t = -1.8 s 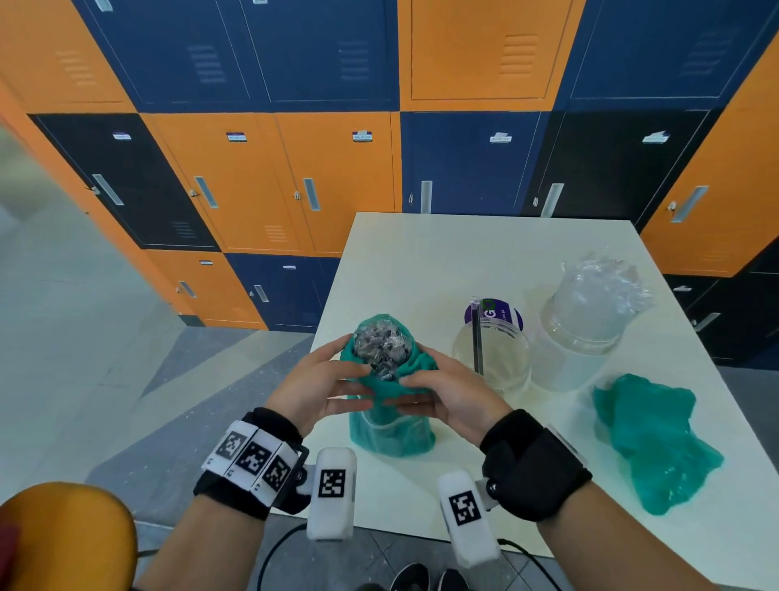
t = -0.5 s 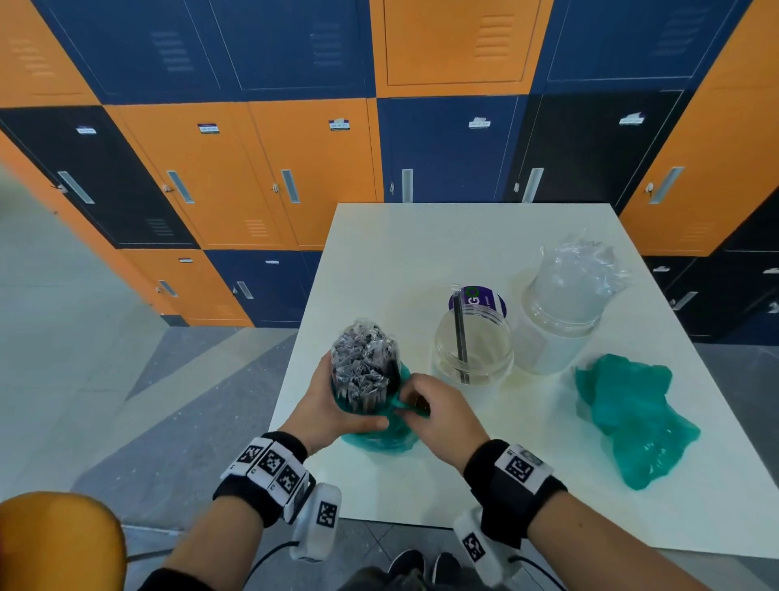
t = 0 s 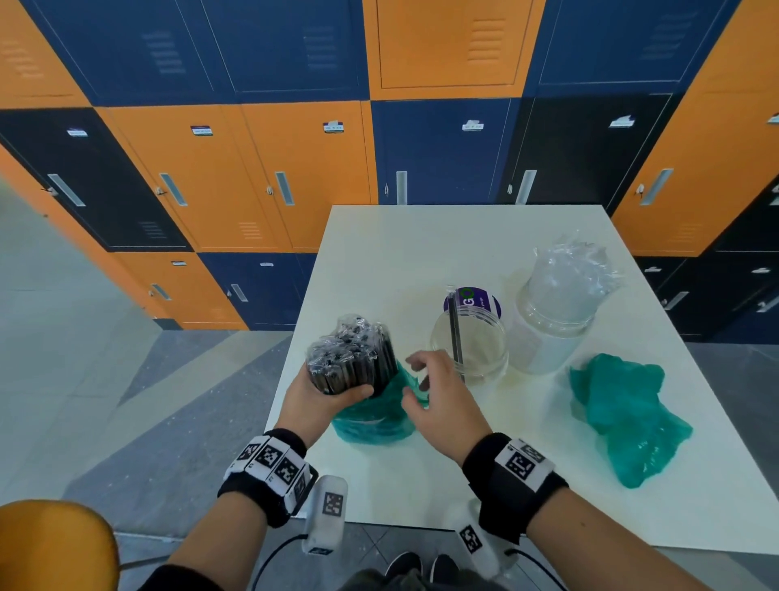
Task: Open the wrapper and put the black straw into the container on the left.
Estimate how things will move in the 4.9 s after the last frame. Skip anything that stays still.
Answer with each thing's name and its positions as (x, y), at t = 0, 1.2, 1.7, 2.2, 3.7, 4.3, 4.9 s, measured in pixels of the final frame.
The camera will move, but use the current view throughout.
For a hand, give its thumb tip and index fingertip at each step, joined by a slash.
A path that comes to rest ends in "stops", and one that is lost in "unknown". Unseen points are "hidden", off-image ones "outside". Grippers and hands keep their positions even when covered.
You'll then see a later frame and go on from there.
green plastic wrapper bag: (375, 417) (410, 396) stops
large bundle of black straws: (352, 357) (374, 364) (371, 350) (378, 333) (377, 331) (371, 333) (378, 329)
small bunch of black straws: hidden (424, 358) (431, 328) (453, 287) (458, 311) hidden hidden
small bunch of black straws: hidden hidden hidden hidden hidden (427, 318) (480, 256)
left hand: (374, 390)/(344, 355) (397, 402)/(367, 361) (396, 381)/(366, 347) (399, 365)/(372, 330) (399, 364)/(376, 335) (394, 364)/(369, 336) (397, 355)/(369, 330)
right hand: (405, 390)/(407, 362) (415, 365)/(421, 360) (423, 329)/(426, 326) (454, 252)/(448, 258) (393, 343)/(412, 321) (414, 319)/(414, 323) (489, 215)/(487, 218)

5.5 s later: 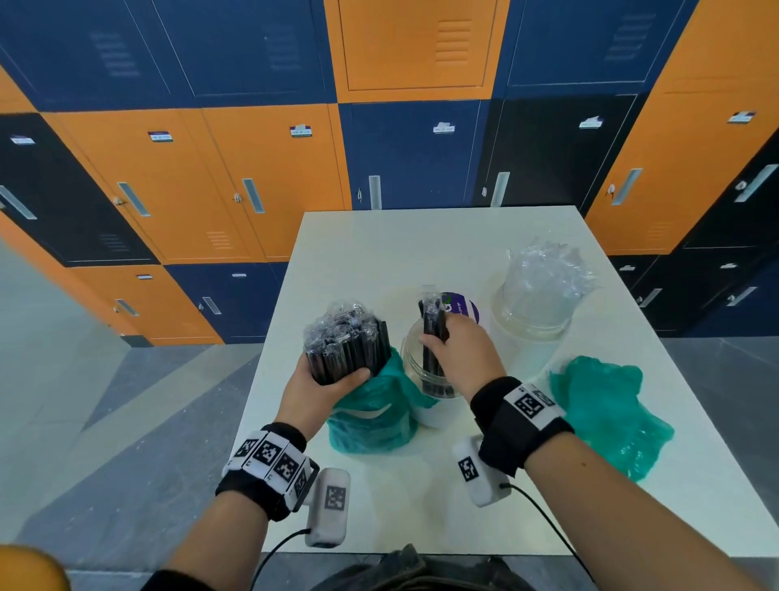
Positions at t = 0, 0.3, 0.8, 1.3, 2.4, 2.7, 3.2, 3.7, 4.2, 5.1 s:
small bunch of black straws: hidden hidden hidden (390, 347) (474, 297) (449, 346) (438, 339) hidden hidden hidden
small bunch of black straws: hidden hidden hidden hidden hidden hidden hidden hidden (397, 342) (468, 276)
right hand: (422, 331)/(433, 327) (426, 337)/(438, 321) (390, 342)/(390, 313) (380, 346)/(393, 346) (478, 239)/(477, 253) (441, 332)/(457, 342) (443, 328)/(456, 304) (373, 353)/(384, 320) (388, 343)/(391, 346) (481, 217)/(473, 229)

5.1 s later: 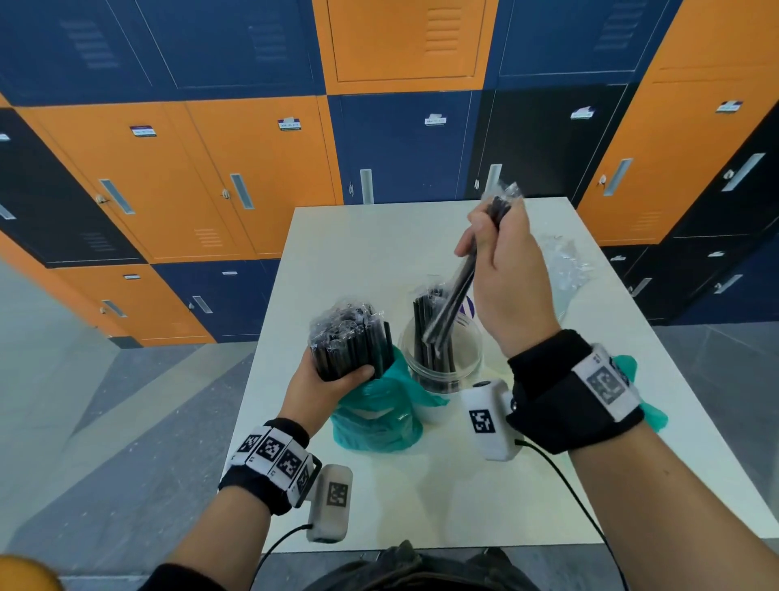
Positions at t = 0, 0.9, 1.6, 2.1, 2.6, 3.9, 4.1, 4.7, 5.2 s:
small bunch of black straws: (466, 271) (431, 327) hidden hidden hidden hidden hidden hidden hidden
small bunch of black straws: hidden hidden (391, 340) (396, 342) (425, 303) hidden hidden hidden hidden
small bunch of black straws: hidden hidden hidden hidden hidden hidden hidden (393, 354) (415, 326)
right hand: (479, 210)/(471, 222) (418, 331)/(427, 307) (384, 340)/(392, 333) (380, 345)/(385, 344) (423, 259)/(417, 268) (407, 332)/(407, 322) (371, 347)/(389, 304) (376, 366)/(386, 352) (409, 302)/(408, 306)

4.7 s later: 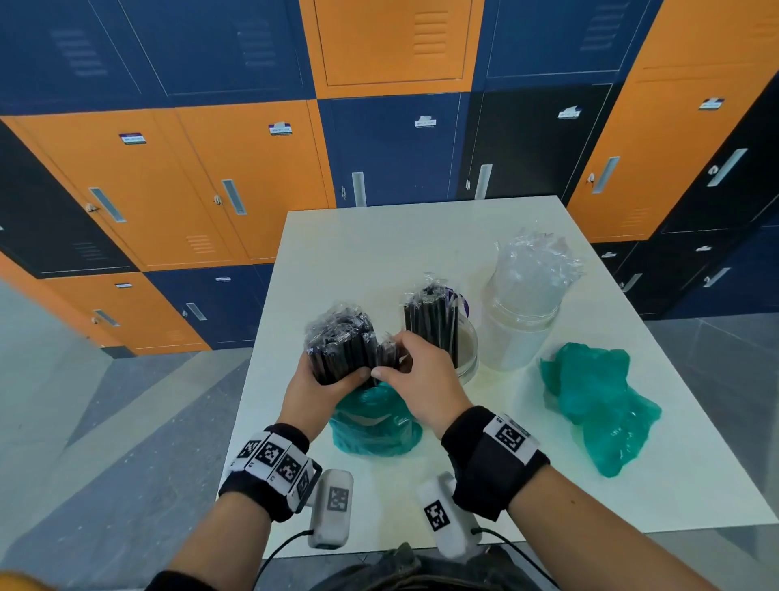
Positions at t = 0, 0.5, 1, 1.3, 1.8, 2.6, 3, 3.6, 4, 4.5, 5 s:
small bunch of black straws: (389, 355) (410, 325) (470, 268) (455, 330) hidden hidden hidden hidden hidden hidden hidden
small bunch of black straws: hidden hidden hidden hidden hidden (387, 347) (398, 337) (446, 279) (456, 322) (449, 326) hidden
right hand: (373, 367)/(383, 353) (404, 302)/(403, 305) (477, 211)/(474, 218) (444, 309)/(459, 312) (440, 336)/(462, 314) (369, 347)/(385, 337) (384, 335)/(392, 340) (459, 220)/(459, 224) (444, 295)/(459, 299) (442, 338)/(449, 301) (402, 337)/(404, 327)

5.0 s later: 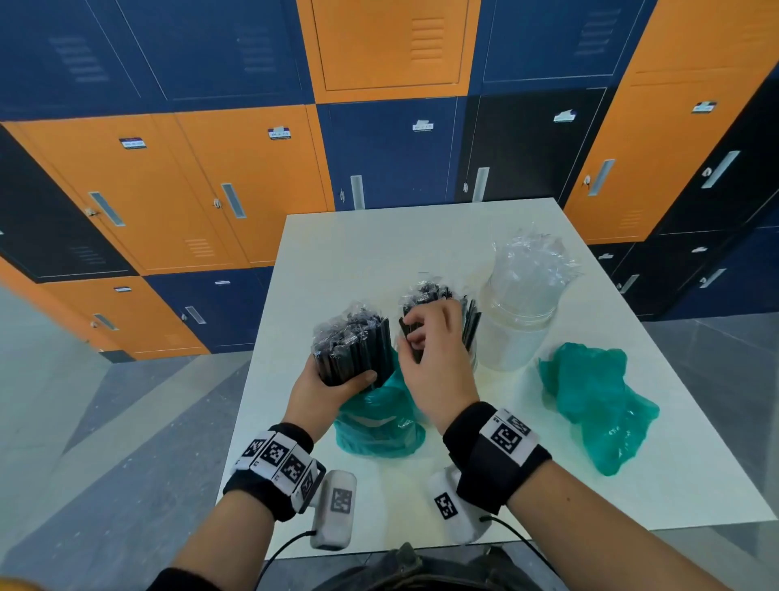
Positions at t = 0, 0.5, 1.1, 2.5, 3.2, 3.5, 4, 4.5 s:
small bunch of black straws: hidden (385, 350) (433, 313) hidden hidden hidden hidden hidden
small bunch of black straws: hidden hidden hidden hidden hidden (385, 347) (408, 340) (473, 276)
right hand: (401, 337)/(403, 327) (373, 346)/(380, 333) (442, 258)/(438, 272) (437, 300)/(425, 291) (392, 336)/(388, 318) (375, 346)/(380, 321) (397, 317)/(397, 331) (500, 199)/(488, 213)

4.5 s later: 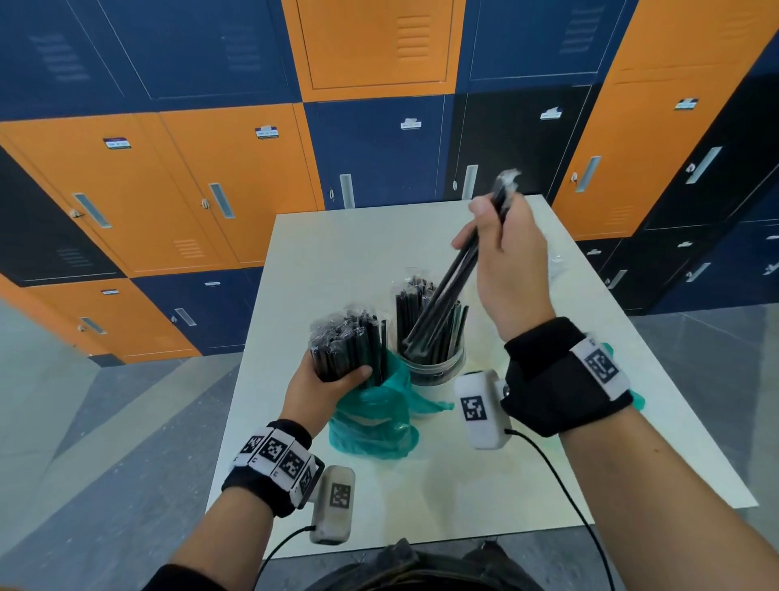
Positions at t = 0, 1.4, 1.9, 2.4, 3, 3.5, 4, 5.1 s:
small bunch of black straws: hidden hidden (371, 345) (405, 334) (467, 296) hidden hidden hidden
right hand: (483, 196)/(472, 210) (384, 341)/(371, 333) (363, 347)/(368, 314) (402, 305)/(401, 305) (480, 236)/(485, 237) (422, 311)/(420, 289) (439, 312)/(438, 285) (363, 340)/(367, 330)

